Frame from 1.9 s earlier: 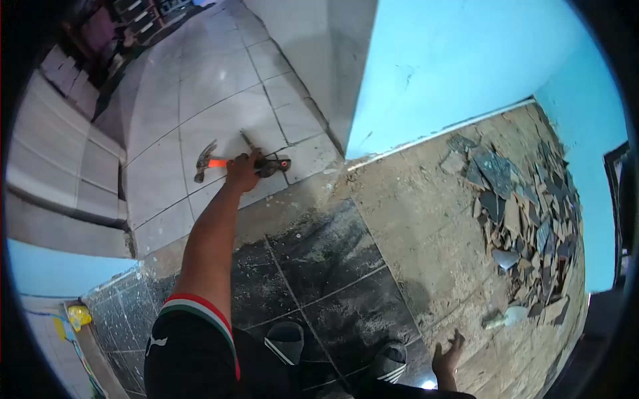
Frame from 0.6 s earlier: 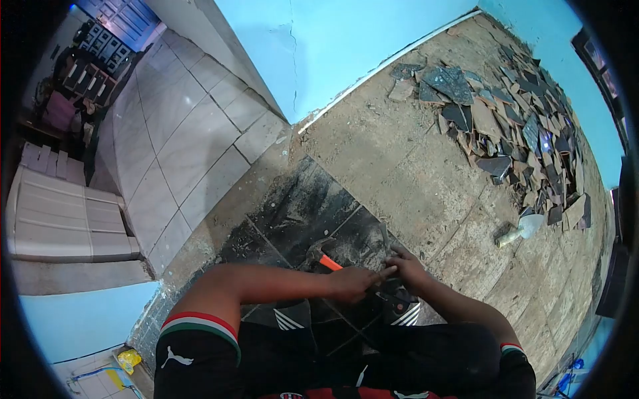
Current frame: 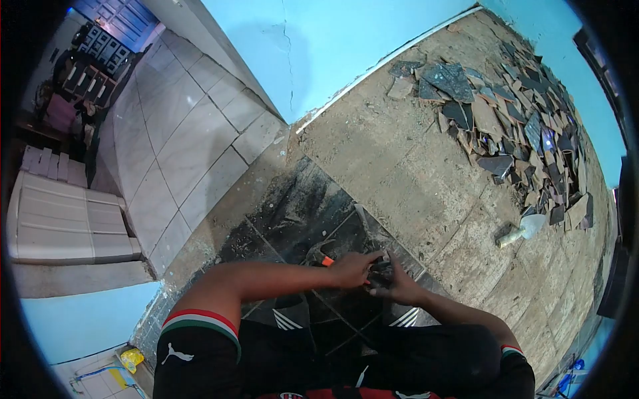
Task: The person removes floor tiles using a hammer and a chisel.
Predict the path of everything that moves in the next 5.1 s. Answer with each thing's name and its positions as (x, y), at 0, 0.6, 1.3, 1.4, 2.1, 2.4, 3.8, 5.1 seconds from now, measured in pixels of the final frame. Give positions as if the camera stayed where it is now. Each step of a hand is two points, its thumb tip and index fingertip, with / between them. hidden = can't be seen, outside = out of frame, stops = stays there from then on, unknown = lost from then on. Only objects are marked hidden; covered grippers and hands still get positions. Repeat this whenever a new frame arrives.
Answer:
orange-handled claw hammer: (332, 264) (349, 277) (360, 279) (364, 279) (424, 224) (493, 198) (405, 108) (409, 104)
chisel with black hand guard: (379, 269) (362, 172) (357, 150) (353, 139) (311, 108) (310, 117) (329, 112) (341, 115)
left hand: (366, 273)/(382, 251) (367, 179)/(364, 163) (369, 159)/(359, 155) (367, 147)/(356, 144) (325, 112)/(314, 113) (321, 120)/(313, 122) (333, 118)/(328, 117) (349, 121)/(341, 121)
right hand: (374, 290)/(382, 256) (380, 302)/(374, 288) (382, 301)/(380, 293) (385, 299)/(383, 292) (436, 249)/(437, 245) (507, 224)/(508, 213) (405, 131)/(412, 133) (410, 120)/(416, 112)

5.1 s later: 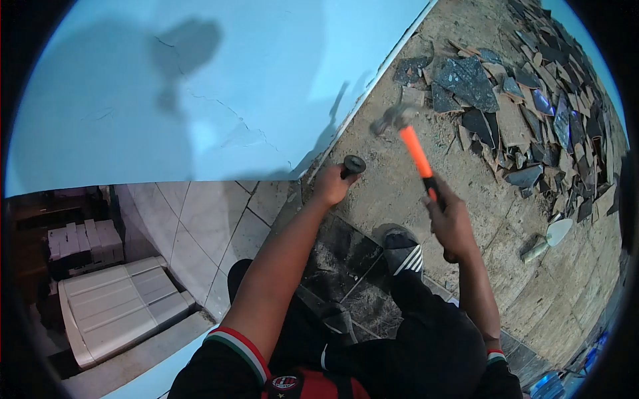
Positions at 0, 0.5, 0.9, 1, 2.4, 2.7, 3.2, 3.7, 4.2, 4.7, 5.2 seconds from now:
orange-handled claw hammer: (424, 172) (419, 175) (403, 192) (410, 196) (433, 155) (412, 171) (390, 205) (418, 187) (453, 160) (391, 182) (409, 169)
chisel with black hand guard: (349, 169) (346, 168) (346, 168) (346, 169) (340, 163) (340, 162) (329, 158) (329, 156) (332, 163) (345, 162) (344, 157)
left hand: (359, 177)/(351, 173) (356, 177)/(349, 175) (356, 176)/(348, 175) (354, 182)/(346, 178) (347, 172)/(340, 170) (347, 171)/(341, 169) (339, 168)/(331, 167) (338, 165)/(329, 164) (340, 171)/(336, 165) (350, 171)/(341, 169) (348, 167)/(339, 163)
right hand: (426, 201)/(433, 179) (422, 205)/(428, 181) (409, 220)/(414, 195) (414, 225)/(420, 202) (417, 190)/(428, 168) (414, 201)/(422, 174) (398, 231)/(400, 207) (417, 216)/(426, 192) (441, 188)/(459, 162) (398, 208)/(406, 180) (410, 196)/(416, 175)

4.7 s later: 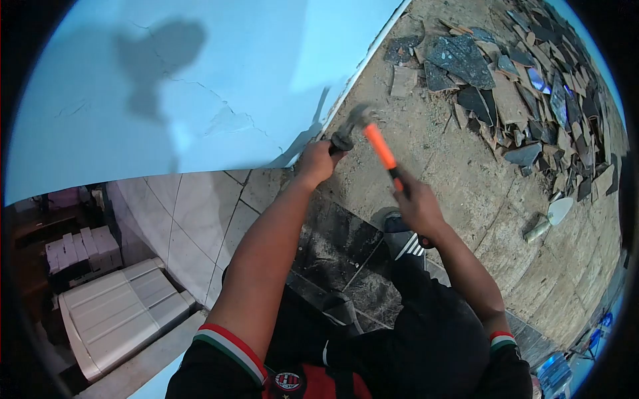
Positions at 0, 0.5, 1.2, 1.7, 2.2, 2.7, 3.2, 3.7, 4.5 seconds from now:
orange-handled claw hammer: (389, 163) (407, 148) (396, 150) (393, 156) (446, 150) (500, 116) (476, 118) (432, 160) (412, 170)
chisel with black hand guard: (338, 145) (337, 140) (335, 139) (340, 141) (345, 146) (346, 147) (350, 148) (349, 148) (360, 154)
left hand: (344, 155)/(335, 152) (343, 150)/(333, 147) (344, 147)/(334, 145) (346, 147)/(333, 146) (353, 155)/(342, 156) (355, 156)/(349, 152) (357, 159)/(349, 155) (357, 153)/(348, 152) (366, 164)/(359, 161)
right hand: (398, 190)/(404, 160) (410, 177)/(415, 154) (405, 172)/(407, 147) (399, 179)/(401, 153) (441, 174)/(450, 153) (482, 138)/(495, 118) (466, 139)/(477, 120) (431, 184)/(438, 165) (418, 191)/(419, 168)

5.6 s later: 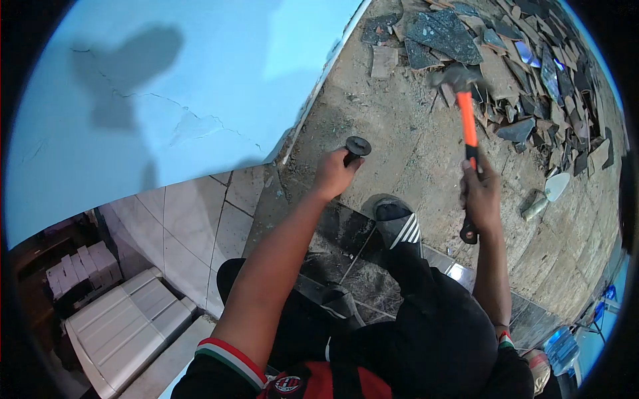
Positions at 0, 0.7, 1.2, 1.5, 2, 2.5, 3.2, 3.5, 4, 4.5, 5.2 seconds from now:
orange-handled claw hammer: (470, 142) (478, 117) (439, 173) (464, 172) (525, 213) (416, 175) (439, 201) (450, 202) (436, 196) (495, 168) (466, 188)
chisel with black hand guard: (354, 151) (356, 151) (339, 186) (356, 151) (364, 159) (360, 158) (366, 167) (376, 171) (372, 165) (373, 166) (386, 173)
left hand: (363, 161)/(355, 157) (363, 161)/(356, 157) (342, 195)/(334, 190) (364, 163)/(356, 160) (371, 170)/(365, 166) (364, 172)/(356, 167) (374, 180)/(363, 176) (382, 184)/(372, 177) (380, 180)/(368, 172) (379, 180)/(369, 172) (394, 189)/(381, 181)
right hand: (465, 163)/(475, 145) (471, 149)/(478, 125) (439, 194)/(445, 172) (459, 194)/(469, 176) (515, 239)/(530, 215) (422, 204)/(424, 174) (442, 229)/(446, 197) (450, 231)/(455, 200) (443, 221)/(443, 192) (476, 196)/(487, 168) (463, 215)/(470, 185)

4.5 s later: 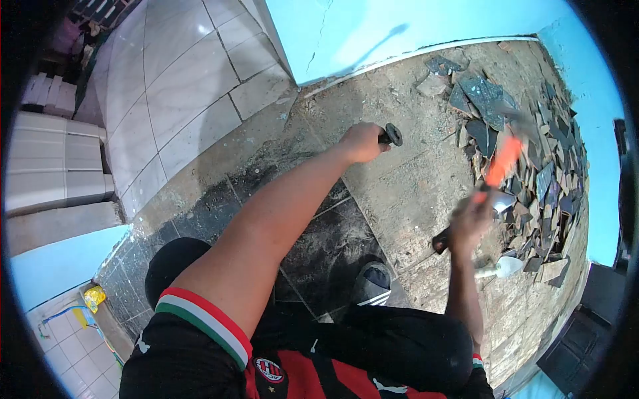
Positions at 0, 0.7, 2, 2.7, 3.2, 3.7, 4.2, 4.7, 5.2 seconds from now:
orange-handled claw hammer: (493, 180) (463, 187) (451, 196) (485, 193) (488, 191) (449, 203) (468, 203) (496, 199) (464, 193)
chisel with black hand guard: (389, 137) (396, 148) (400, 156) (401, 152) (405, 157) (405, 157) (403, 153) (406, 156) (406, 157)
left hand: (388, 149)/(381, 141) (396, 163)/(387, 153) (400, 170)/(390, 162) stops
right hand: (470, 194)/(486, 180) (453, 206)/(464, 189) (443, 216)/(453, 198) (475, 210)/(485, 196) (479, 209)/(488, 194) (443, 224)/(453, 206) (460, 220)/(469, 207) (486, 214)/(495, 202) (458, 212)/(466, 197)

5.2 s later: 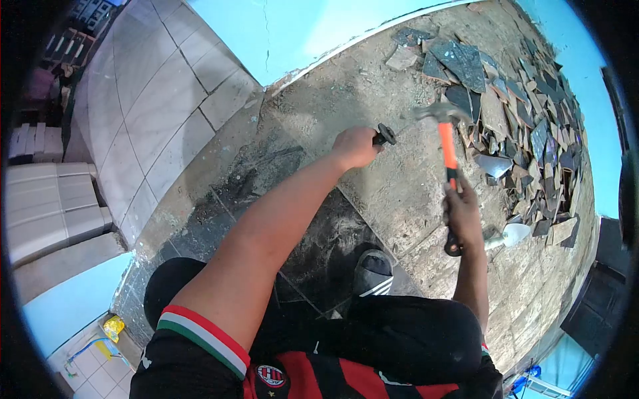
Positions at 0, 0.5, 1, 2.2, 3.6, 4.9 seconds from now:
orange-handled claw hammer: (450, 165) (407, 184) (444, 170) (432, 167) (507, 130) (453, 157)
chisel with black hand guard: (382, 137) (367, 161) (367, 126) (376, 131) (364, 120) (377, 131)
left hand: (382, 150)/(371, 144) (363, 170)/(355, 162) (371, 141)/(357, 140) (377, 143)/(366, 138) (366, 133)/(356, 132) (379, 145)/(367, 142)
right hand: (446, 185)/(454, 168) (410, 205)/(413, 183) (438, 190)/(446, 173) (431, 190)/(437, 165) (491, 148)/(505, 133) (444, 179)/(453, 160)

